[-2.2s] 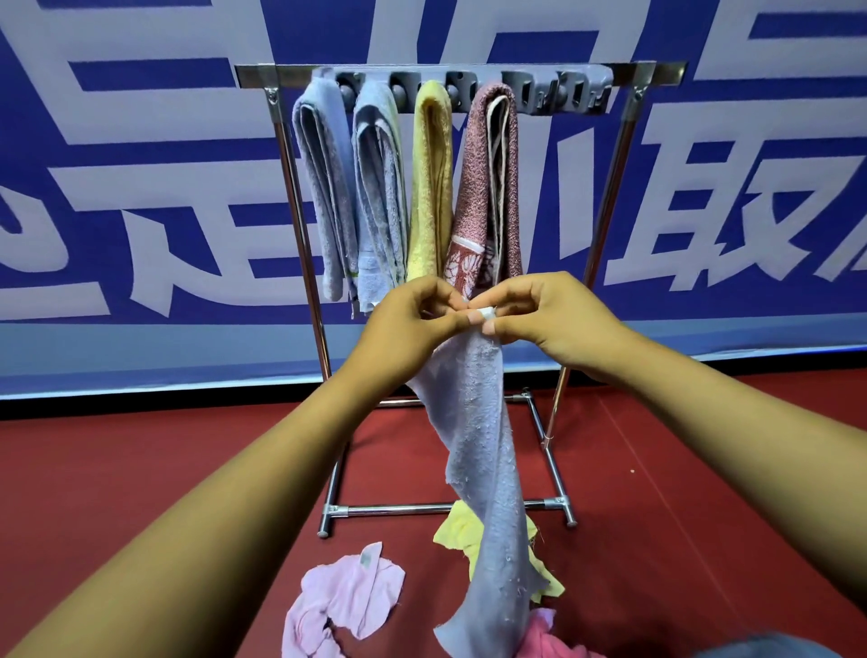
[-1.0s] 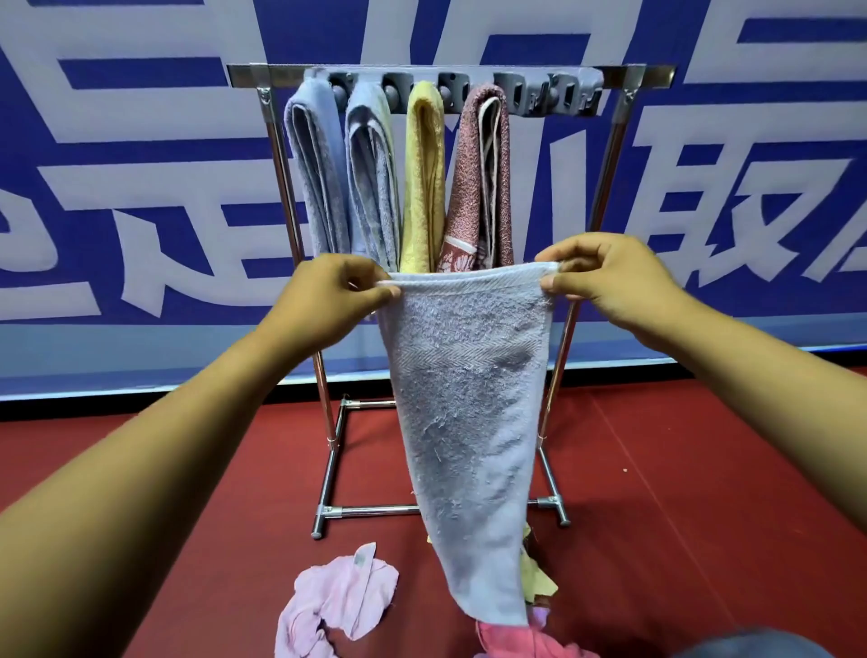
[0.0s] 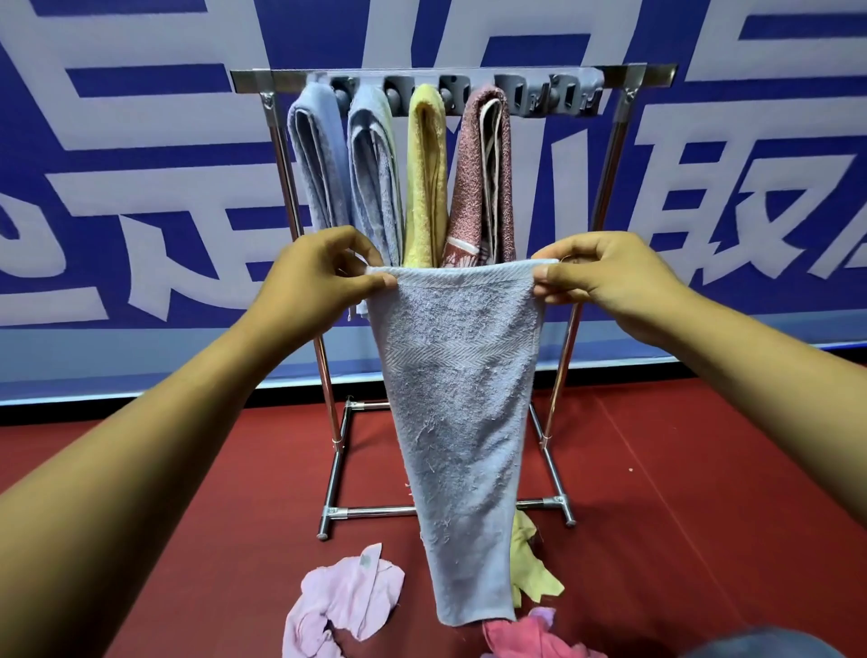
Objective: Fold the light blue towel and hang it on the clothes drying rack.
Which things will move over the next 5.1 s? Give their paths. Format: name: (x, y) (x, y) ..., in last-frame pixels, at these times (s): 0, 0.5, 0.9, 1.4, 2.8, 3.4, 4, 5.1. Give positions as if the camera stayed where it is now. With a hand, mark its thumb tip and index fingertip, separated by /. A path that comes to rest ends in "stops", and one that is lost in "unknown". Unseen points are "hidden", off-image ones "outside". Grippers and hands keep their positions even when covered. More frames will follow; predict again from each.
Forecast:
light blue towel: (461, 421) (462, 425) (462, 425) (461, 410) (468, 454) (462, 446) (479, 445) (470, 418)
left hand: (398, 277)/(378, 271) (386, 277)/(380, 279) (384, 278)/(380, 277) (407, 298)/(402, 297) (470, 301)/(457, 305) (448, 308)/(444, 279) (445, 331)/(455, 307) (447, 282)/(432, 269)
right hand: (537, 275)/(534, 266) (536, 278)/(536, 272) (539, 273)/(540, 269) (513, 289)/(520, 294) (476, 298)/(465, 299) (468, 313)/(466, 297) (485, 311)/(473, 299) (505, 273)/(491, 266)

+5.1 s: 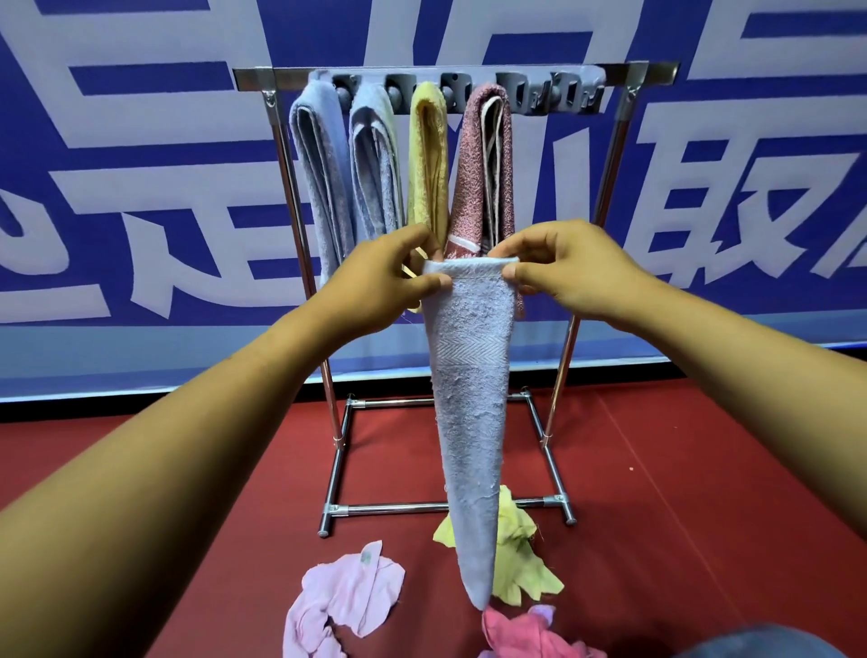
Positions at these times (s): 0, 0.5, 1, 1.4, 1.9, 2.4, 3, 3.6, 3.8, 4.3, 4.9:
left hand: (448, 279)/(433, 266) (439, 281)/(430, 279) (439, 295)/(445, 279) (454, 283)/(469, 282) (457, 265)/(474, 267) (452, 320)/(476, 337) (474, 310)/(494, 311) (447, 296)/(472, 298) (452, 312)/(472, 311) (465, 334)/(485, 336) (449, 311)/(463, 312)
right hand: (506, 270)/(491, 263) (496, 271)/(484, 263) (483, 263)/(472, 248) (496, 243)/(489, 222) (476, 319)/(467, 324) (470, 301)/(455, 308) (496, 303)/(479, 309) (483, 338)/(476, 337) (480, 324)/(471, 321) (491, 306)/(483, 307) (481, 356)/(471, 354)

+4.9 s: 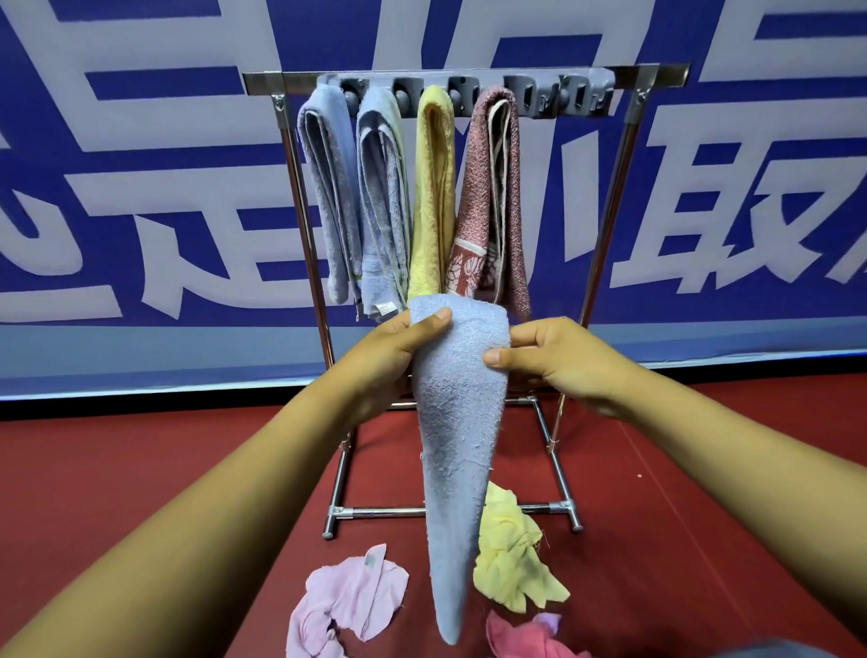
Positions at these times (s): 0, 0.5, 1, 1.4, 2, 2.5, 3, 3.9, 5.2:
light blue towel: (459, 421) (492, 436) (463, 434) (465, 434) (472, 428) (454, 420) (461, 419) (448, 403) (468, 391)
left hand: (453, 315)/(468, 316) (462, 369)/(478, 373) (454, 328)/(471, 329) (453, 375)/(464, 369) (461, 325)/(478, 325) (442, 313)/(455, 313) (446, 348)/(451, 314) (442, 303)/(447, 286) (443, 321)/(438, 259)
right hand: (485, 361)/(475, 359) (483, 342)/(502, 354) (490, 355)/(474, 347) (467, 345)/(477, 342) (496, 356)/(496, 347) (484, 357)/(480, 369) (473, 328)/(476, 339) (463, 324)/(471, 350) (501, 272)/(479, 264)

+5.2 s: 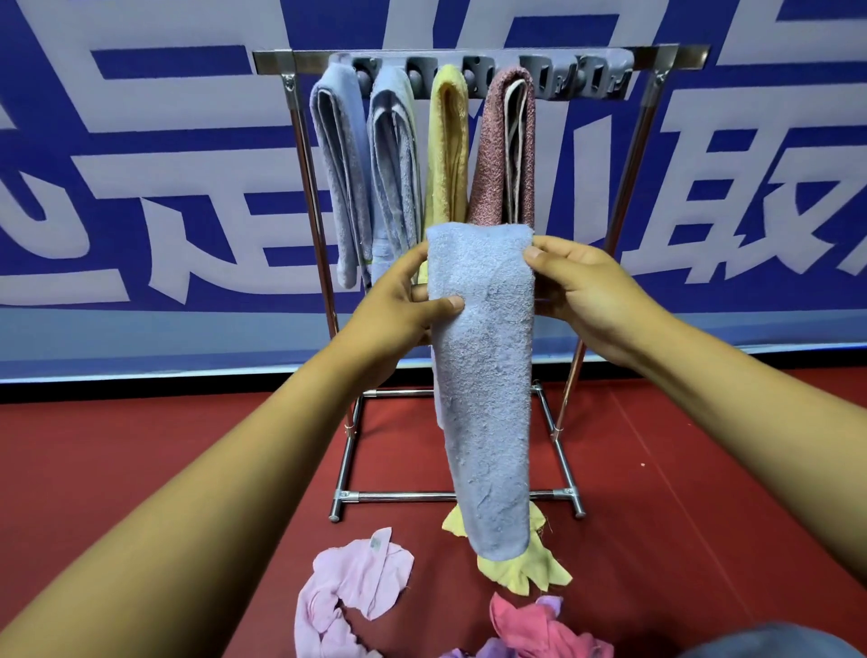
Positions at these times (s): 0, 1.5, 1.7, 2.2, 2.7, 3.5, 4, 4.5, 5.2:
light blue towel: (484, 373) (484, 387) (481, 393) (502, 393) (479, 393) (503, 382) (504, 377) (486, 384) (477, 388)
left hand: (459, 303)/(454, 241) (470, 315)/(480, 295) (471, 325)/(471, 302) (511, 348)/(482, 320) (459, 328)/(464, 297) (492, 377)/(498, 339) (468, 310)/(437, 301) (483, 305)/(497, 294) (477, 321)/(486, 297)
right hand: (519, 254)/(497, 246) (499, 311)/(491, 258) (515, 313)/(488, 281) (505, 317)/(487, 276) (505, 327)/(472, 263) (490, 291)/(503, 260) (503, 277)/(504, 240) (507, 293)/(502, 251) (508, 318)/(501, 264)

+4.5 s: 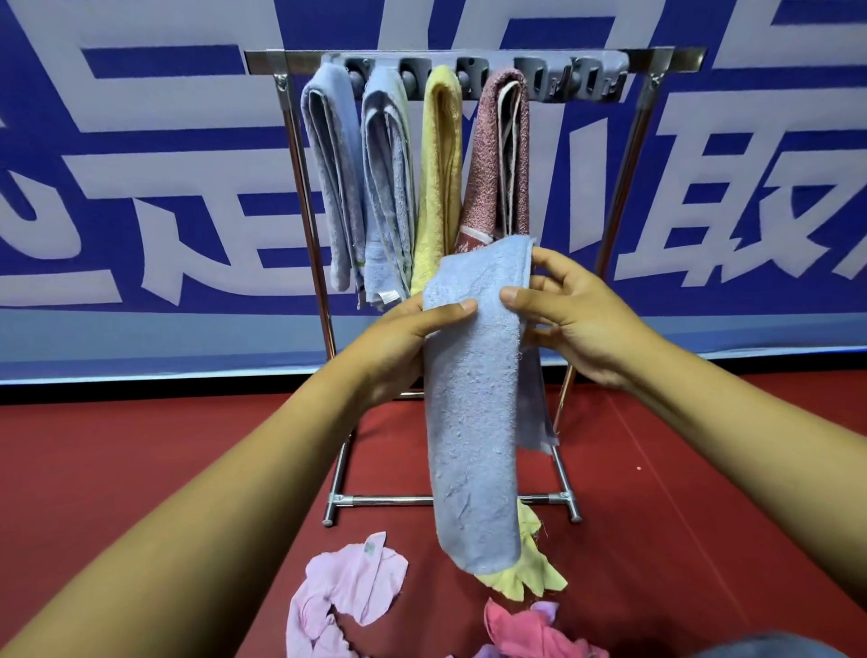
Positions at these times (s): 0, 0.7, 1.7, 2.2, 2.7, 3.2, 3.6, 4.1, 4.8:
light blue towel: (477, 391) (467, 394) (459, 401) (489, 410) (464, 382) (460, 387) (457, 381) (448, 378) (454, 374)
left hand: (474, 310)/(488, 299) (467, 327)/(477, 302) (455, 310)/(467, 310) (480, 353)/(486, 311) (467, 314)/(476, 289) (459, 299)/(467, 275) (452, 286)/(462, 258) (456, 303)/(455, 267) (446, 312)/(444, 269)
right hand: (498, 298)/(493, 255) (499, 323)/(492, 269) (481, 312)/(472, 328) (494, 289)/(513, 304) (496, 315)/(477, 333) (476, 355)/(483, 355) (498, 362)/(480, 366) (472, 363)/(478, 367) (499, 353)/(498, 345)

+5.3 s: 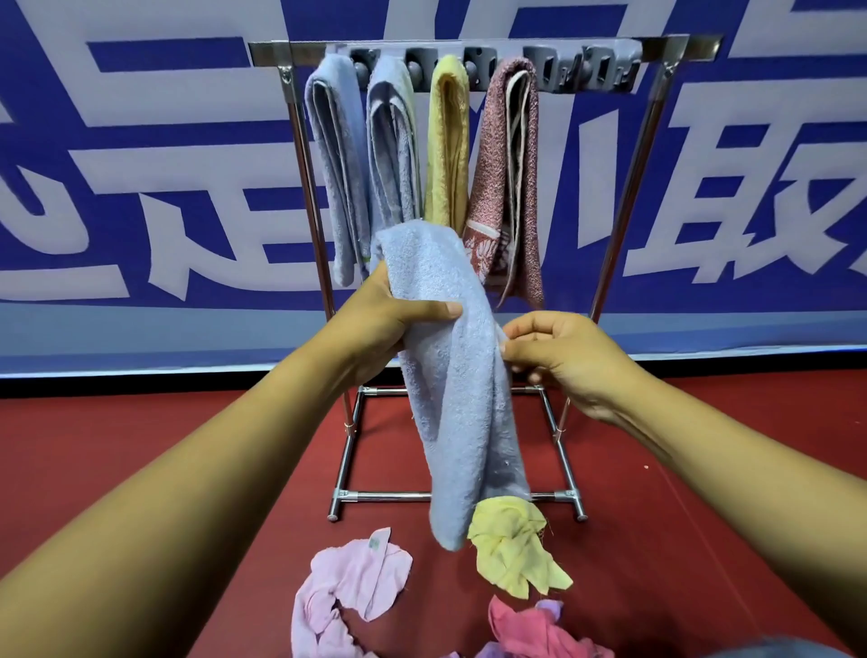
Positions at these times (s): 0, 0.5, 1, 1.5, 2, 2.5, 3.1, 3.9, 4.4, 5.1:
light blue towel: (454, 373) (461, 370) (456, 375) (454, 371) (452, 371) (466, 382) (464, 395) (470, 398) (459, 368) (456, 365)
left hand: (459, 313)/(452, 259) (450, 318)/(449, 270) (447, 331)/(444, 263) (466, 331)/(453, 275) (458, 333)/(461, 277) (444, 325)/(452, 269) (453, 311)/(470, 297) (457, 368)/(467, 300) (457, 342)/(465, 280) (452, 319)/(452, 261)
right hand: (493, 349)/(498, 340) (511, 341)/(500, 339) (494, 354)/(492, 343) (492, 347)/(508, 342) (484, 360)/(487, 361) (504, 347)/(521, 353) (484, 323)/(474, 334) (489, 354)/(486, 347) (485, 391)/(485, 371) (485, 388)/(496, 366)

